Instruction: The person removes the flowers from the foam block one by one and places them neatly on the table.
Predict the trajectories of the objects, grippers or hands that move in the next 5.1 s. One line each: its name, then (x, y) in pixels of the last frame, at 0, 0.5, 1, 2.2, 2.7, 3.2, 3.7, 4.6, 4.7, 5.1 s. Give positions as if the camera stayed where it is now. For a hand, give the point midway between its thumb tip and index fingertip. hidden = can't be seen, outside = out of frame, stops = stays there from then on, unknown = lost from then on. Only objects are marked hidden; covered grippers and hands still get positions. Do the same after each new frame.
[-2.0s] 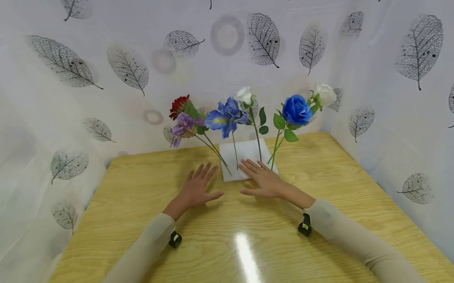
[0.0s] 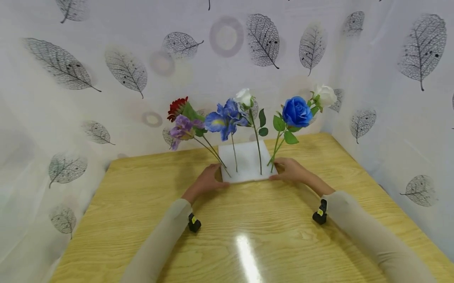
white foam block: (247, 162) (236, 163) (217, 167) (183, 172) stops
blue rose: (287, 134) (274, 136) (248, 139) (199, 146) stops
white rose with light green leaves: (299, 123) (289, 124) (266, 127) (228, 130) stops
left hand: (225, 173) (214, 176) (194, 180) (159, 183) stops
right hand: (269, 171) (258, 173) (239, 179) (205, 183) (206, 181) (206, 179) (204, 171) stops

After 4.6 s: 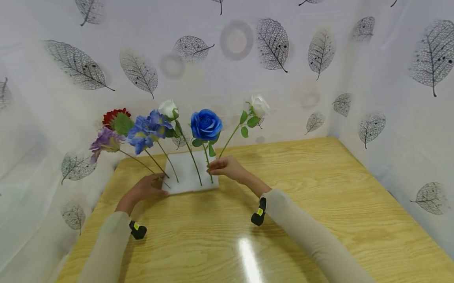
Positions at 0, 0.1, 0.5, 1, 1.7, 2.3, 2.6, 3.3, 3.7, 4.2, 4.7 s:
blue rose: (206, 146) (206, 146) (205, 146) (206, 147) (207, 147) (213, 139) (213, 141) (206, 139) (208, 137) (211, 148) (213, 135)

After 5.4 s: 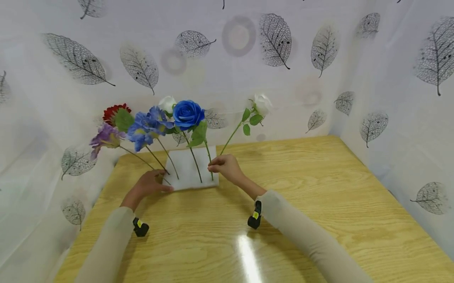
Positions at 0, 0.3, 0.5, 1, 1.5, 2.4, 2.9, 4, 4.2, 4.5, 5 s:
blue rose: (204, 138) (204, 138) (214, 135) (217, 132) (206, 139) (208, 137) (219, 127) (276, 118) (280, 122) (274, 136) (260, 154)
right hand: (208, 167) (208, 167) (208, 166) (208, 166) (209, 166) (211, 164) (216, 161) (262, 149) (267, 152) (268, 162) (260, 176)

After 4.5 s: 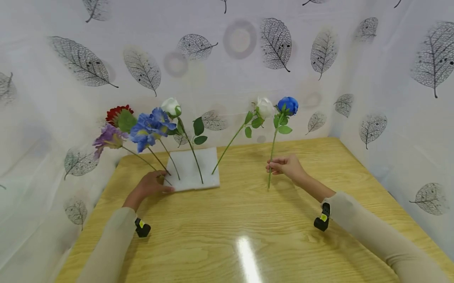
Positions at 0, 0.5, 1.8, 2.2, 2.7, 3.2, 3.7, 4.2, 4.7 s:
blue rose: (275, 138) (261, 156) (234, 170) (230, 170) (230, 170) (227, 172) (225, 174) stops
right hand: (269, 163) (260, 178) (235, 190) (232, 191) (232, 191) (230, 192) (229, 192) (228, 170) (225, 155)

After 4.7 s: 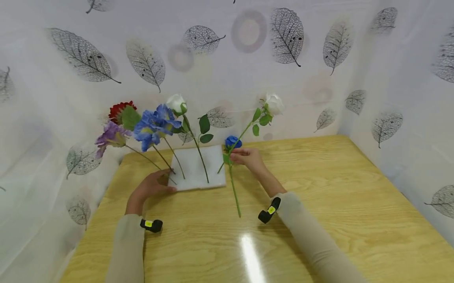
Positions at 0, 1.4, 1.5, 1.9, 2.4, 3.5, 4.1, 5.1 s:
white rose with light green leaves: (247, 127) (234, 126) (234, 125) (233, 123) (230, 122) (237, 122) (246, 124) (251, 133)
right hand: (231, 154) (221, 158) (220, 158) (220, 158) (220, 157) (223, 154) (225, 153) (246, 157)

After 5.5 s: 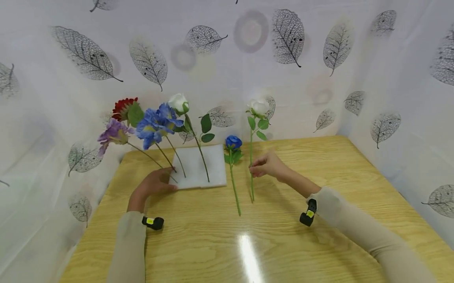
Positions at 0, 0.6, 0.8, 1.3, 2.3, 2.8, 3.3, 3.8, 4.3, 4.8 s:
white rose with light green leaves: (251, 145) (249, 163) (249, 166) (250, 170) (246, 178) stops
right hand: (250, 169) (251, 181) (251, 183) (252, 186) (250, 187) (244, 176) (220, 167) (208, 168) (205, 171) (204, 172)

